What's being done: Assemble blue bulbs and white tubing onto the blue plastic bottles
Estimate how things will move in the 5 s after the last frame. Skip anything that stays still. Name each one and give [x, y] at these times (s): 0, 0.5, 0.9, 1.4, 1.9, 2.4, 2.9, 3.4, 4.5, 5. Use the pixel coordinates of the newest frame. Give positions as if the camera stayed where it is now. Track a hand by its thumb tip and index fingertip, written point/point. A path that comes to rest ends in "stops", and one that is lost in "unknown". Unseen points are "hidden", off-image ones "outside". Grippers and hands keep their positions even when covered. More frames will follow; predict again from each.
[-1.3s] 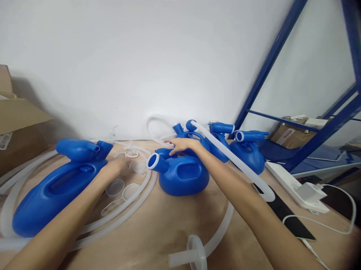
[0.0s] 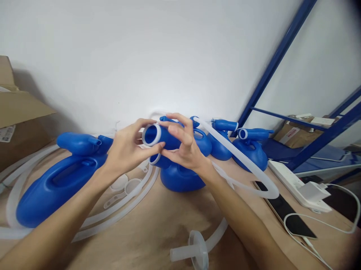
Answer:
blue bulb with handle and spout: [166, 136] [158, 141] [161, 137] [171, 139] [170, 133] [161, 136] [164, 144] [169, 143] [163, 148] [162, 149]
white plastic ring: [151, 134] [128, 141] [129, 135] [157, 140] [154, 132] [141, 134] [134, 136] hidden hidden hidden
translucent cap with strap: [119, 183] [119, 183] [119, 183] [119, 183] [126, 171] [133, 134] [130, 142] [146, 139] [149, 143] [148, 143]
left hand: [161, 140]/[154, 123] [138, 132]/[143, 114] [147, 132]/[140, 102] [123, 182]/[124, 175] [128, 176]/[133, 170] [142, 125]/[145, 118] [160, 137]/[154, 120] [150, 146]/[155, 111] [151, 137]/[147, 146] [153, 136]/[147, 147]
right hand: [158, 146]/[157, 121] [159, 158]/[158, 126] [165, 151]/[160, 120] [171, 145]/[168, 129] [177, 140]/[172, 128] [165, 147]/[160, 125] [158, 164]/[152, 130] [165, 165]/[159, 120] [157, 148]/[147, 127] [160, 140]/[152, 136]

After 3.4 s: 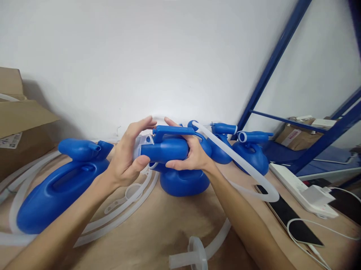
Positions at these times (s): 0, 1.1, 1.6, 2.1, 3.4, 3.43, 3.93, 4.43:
blue bulb with handle and spout: [165, 149] [163, 153] [162, 155] [161, 158] [173, 153] [173, 154] [171, 156] [171, 156]
translucent cap with strap: [140, 146] [146, 149] [144, 150] [143, 150] [165, 153] [165, 155] hidden hidden
blue plastic bottle with handle: [59, 192] [59, 192] [59, 192] [59, 192] [71, 186] [70, 186] [66, 176] [60, 176]
blue bulb with spout: [78, 149] [78, 149] [78, 149] [78, 149] [85, 145] [84, 145] [82, 143] [74, 142]
left hand: [147, 151]/[151, 118] [148, 143]/[145, 152] [150, 142]/[144, 152] [153, 143]/[153, 142] [97, 147]/[93, 139] [97, 146]/[93, 138] [106, 140]/[101, 133] outside/[200, 231]
right hand: [162, 169]/[156, 126] [154, 153]/[145, 133] [156, 145]/[149, 141] [162, 146]/[159, 142] [169, 147]/[168, 147] [169, 148]/[168, 149] [163, 151]/[158, 152] [190, 180]/[172, 156]

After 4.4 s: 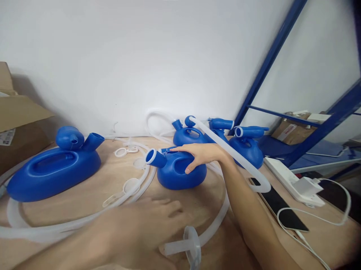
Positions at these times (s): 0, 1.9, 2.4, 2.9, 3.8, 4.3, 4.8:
blue plastic bottle with handle: [180, 171] [180, 171] [180, 171] [176, 175] [178, 175] [178, 174] [177, 178]
white corrugated tube with cap: [217, 224] hidden hidden hidden [119, 231] [125, 228] [122, 239]
right hand: [186, 174]/[169, 151] [171, 147]/[159, 128] [176, 151]/[171, 141] [173, 171]/[165, 155] [169, 167]/[170, 160] [167, 165]/[171, 160] [168, 152]/[174, 164]

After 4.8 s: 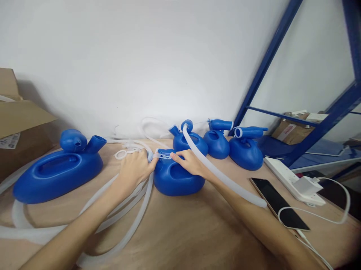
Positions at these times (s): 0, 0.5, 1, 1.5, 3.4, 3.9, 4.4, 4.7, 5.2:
blue plastic bottle with handle: [178, 178] [180, 179] [180, 179] [181, 178] [196, 171] [193, 173] [198, 180] stops
blue bulb with handle and spout: [166, 151] [166, 151] [166, 151] [166, 151] [166, 151] [166, 151] [171, 151] [170, 143] [161, 119]
white corrugated tube with cap: [125, 238] [125, 232] [125, 232] [128, 231] [123, 202] [118, 208] [113, 215] [110, 217] [112, 210]
left hand: [156, 153]/[145, 160] [160, 159]/[159, 159] [159, 159]/[158, 161] [157, 156]/[154, 159] unknown
right hand: [169, 153]/[175, 165] [158, 164]/[170, 161] [159, 163]/[160, 161] [158, 162]/[158, 161] [195, 162]/[184, 152] [193, 172]/[177, 155] [165, 156]/[165, 143] [175, 135]/[171, 135] [168, 129]/[172, 127]

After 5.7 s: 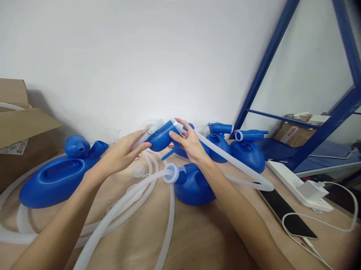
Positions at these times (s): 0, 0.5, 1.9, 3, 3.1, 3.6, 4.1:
blue bulb with handle and spout: [162, 136] [173, 131] [179, 136] [186, 150] [185, 149] [185, 132] [183, 129]
translucent cap with strap: [177, 124] [196, 128] [206, 127] [225, 132] [223, 131] [215, 122] [215, 124]
white corrugated tube with cap: [110, 217] [109, 218] [109, 218] [100, 228] [99, 229] [109, 215] [114, 214]
left hand: [151, 142]/[151, 129] [136, 140]/[139, 129] [145, 140]/[139, 148] unknown
right hand: [170, 131]/[174, 119] [186, 125]/[188, 119] [189, 127]/[190, 118] [202, 147]/[204, 128] [199, 144]/[199, 127] [196, 125]/[198, 113] [197, 125]/[201, 114]

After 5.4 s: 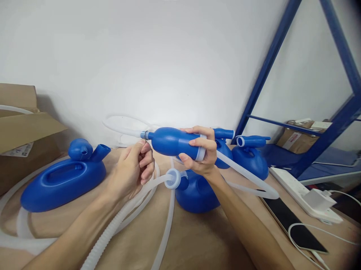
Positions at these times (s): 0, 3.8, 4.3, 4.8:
blue bulb with handle and spout: [174, 143] [232, 167] stops
white corrugated tube with cap: [116, 223] [203, 261] stops
white plastic ring: hidden [122, 163] [123, 163] [124, 171]
left hand: [151, 136]/[142, 152] [137, 181]/[135, 178] [127, 170]/[129, 164] [121, 177]/[128, 168]
right hand: [179, 155]/[190, 145] [247, 240]/[222, 204] [148, 248]/[149, 227] [147, 198]/[149, 191]

